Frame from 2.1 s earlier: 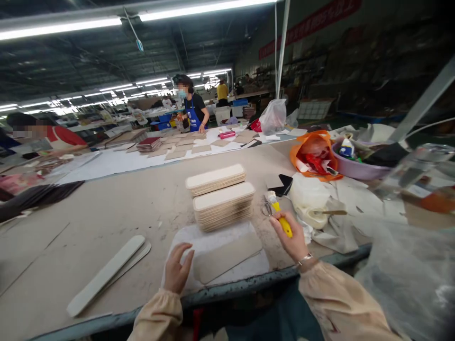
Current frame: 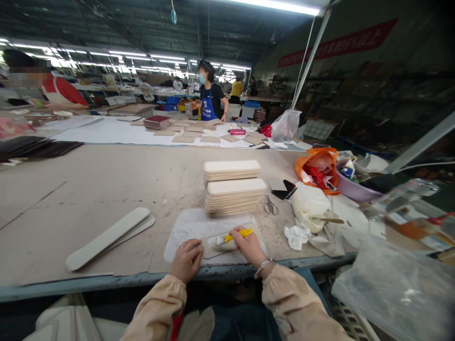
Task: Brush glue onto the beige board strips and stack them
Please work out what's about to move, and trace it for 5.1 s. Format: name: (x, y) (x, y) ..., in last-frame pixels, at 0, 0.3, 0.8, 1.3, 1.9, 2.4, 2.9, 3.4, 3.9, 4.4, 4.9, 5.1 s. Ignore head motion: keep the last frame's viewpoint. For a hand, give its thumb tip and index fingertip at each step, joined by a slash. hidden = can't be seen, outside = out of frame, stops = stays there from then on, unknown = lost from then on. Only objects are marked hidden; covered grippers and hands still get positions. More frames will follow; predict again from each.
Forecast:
yellow-handled glue brush: (234, 236) (235, 238) (226, 238) (222, 238) (232, 234) (253, 229) (265, 223) (244, 243) (236, 244) (266, 228) (253, 234) (247, 241)
right hand: (233, 232)/(233, 239) (235, 233)/(235, 239) (225, 234)/(225, 240) (223, 233)/(222, 238) (228, 233)/(228, 239) (250, 225)/(249, 230) (261, 221)/(259, 224) (246, 252)/(243, 249) (234, 243)/(232, 246) (263, 226)/(259, 226) (252, 242)/(250, 241) (248, 248)/(246, 247)

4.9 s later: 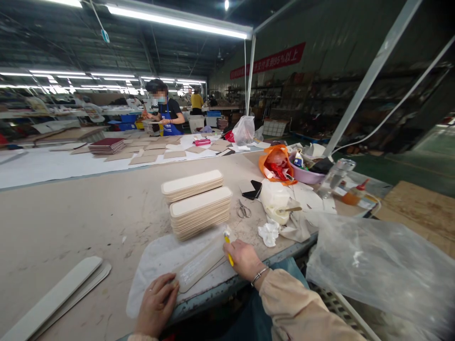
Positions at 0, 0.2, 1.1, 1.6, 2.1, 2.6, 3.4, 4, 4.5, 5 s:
yellow-handled glue brush: (228, 246) (223, 257) (225, 263) (207, 278) (233, 253) (253, 238) (251, 239) (250, 242) (251, 237) (253, 244)
off-white rounded strip: (51, 301) (51, 301) (51, 301) (51, 301) (51, 301) (51, 301) (52, 303) (53, 302) (44, 292) (228, 298)
left hand: (178, 290)/(178, 290) (178, 289)/(178, 289) (177, 290)/(178, 287) (176, 289)/(178, 288) (176, 288)/(179, 288) (137, 294)/(139, 286) (22, 340)/(34, 333) (19, 340)/outside (12, 330)/(17, 325) (207, 305)/(211, 308)
right hand: (228, 256)/(226, 255) (226, 264)/(223, 263) (221, 265)/(217, 260) (206, 279)/(202, 281) (230, 254)/(227, 253) (252, 240)/(250, 237) (249, 240)/(247, 238) (247, 243)/(246, 240) (248, 243)/(245, 236) (249, 250)/(250, 246)

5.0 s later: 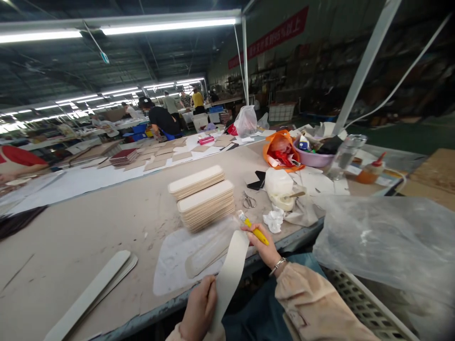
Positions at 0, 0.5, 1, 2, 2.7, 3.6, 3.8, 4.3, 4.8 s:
yellow-handled glue brush: (255, 230) (250, 223) (240, 221) (243, 221) (244, 219) (257, 215) (258, 216) (261, 215) (262, 218)
beige board strip: (212, 251) (212, 251) (212, 251) (212, 251) (217, 246) (239, 248) (243, 249) (251, 256) (252, 258)
off-white rounded strip: (230, 275) (222, 255) (214, 249) (215, 247) (216, 246) (236, 248) (240, 250) (248, 255) (250, 258)
left hand: (215, 283)/(220, 285) (201, 271)/(196, 265) (194, 258)/(189, 258) (193, 258)/(191, 258) (193, 259)/(191, 258) (233, 242)/(235, 237) (237, 246)/(239, 247) (243, 247)/(243, 248) (243, 247)/(245, 249)
right hand: (251, 235)/(253, 232) (242, 227)/(247, 226) (234, 224)/(237, 223) (237, 230)/(239, 222) (239, 228)/(241, 222) (249, 221)/(256, 219) (250, 222)/(256, 219) stops

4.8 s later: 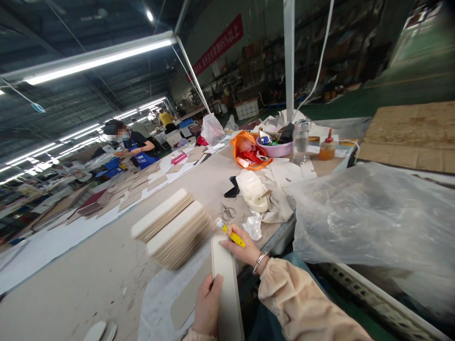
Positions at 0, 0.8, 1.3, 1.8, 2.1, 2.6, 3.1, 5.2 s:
yellow-handled glue brush: (232, 235) (237, 228) (234, 228) (220, 213) (202, 198) (207, 201) (214, 257) (245, 220)
beige board strip: (227, 289) (232, 279) (228, 283) (185, 254) (171, 227) stops
off-white rounded strip: (227, 288) (231, 279) (228, 283) (185, 254) (170, 226) stops
left hand: (221, 275)/(226, 275) (233, 314)/(236, 302) (230, 322)/(234, 308) (159, 279)/(161, 277) (145, 241)/(139, 240) (142, 251)/(140, 251) (168, 339)/(174, 326) (172, 336)/(176, 330)
right hand: (223, 244)/(231, 238) (229, 235)/(236, 230) (228, 236)/(236, 232) (211, 218)/(219, 215) (193, 203)/(200, 200) (200, 206)/(205, 203) (210, 256)/(211, 259) (239, 220)/(243, 220)

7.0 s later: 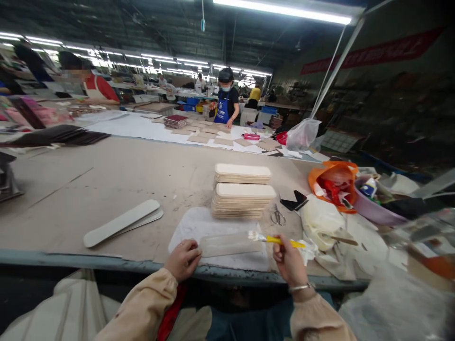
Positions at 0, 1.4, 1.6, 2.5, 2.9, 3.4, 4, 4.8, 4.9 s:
yellow-handled glue brush: (275, 241) (240, 240) (223, 241) (262, 247) (264, 247) (270, 249) (221, 242) (265, 241) (271, 241)
right hand: (282, 236)/(276, 238) (242, 235)/(240, 240) (225, 236)/(223, 241) (262, 241)/(259, 248) (265, 243)/(262, 248) (269, 244)/(266, 253) (220, 239)/(217, 243) (264, 239)/(260, 242) (271, 237)/(267, 241)

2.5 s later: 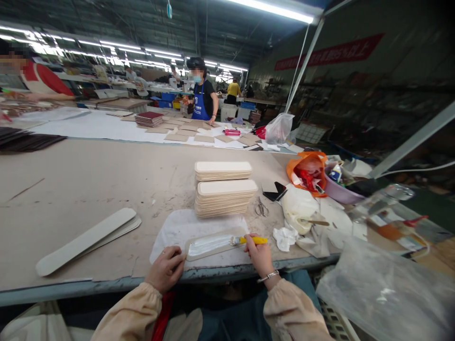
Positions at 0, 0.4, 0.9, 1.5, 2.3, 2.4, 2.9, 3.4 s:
yellow-handled glue brush: (247, 241) (249, 241) (254, 242) (206, 244) (249, 235) (255, 234) (253, 240) (257, 233)
right hand: (247, 235)/(245, 242) (249, 237)/(247, 243) (253, 237)/(252, 247) (204, 240)/(202, 244) (249, 233)/(246, 236) (254, 230)/(252, 234) (254, 236)/(251, 241) (260, 229)/(255, 233)

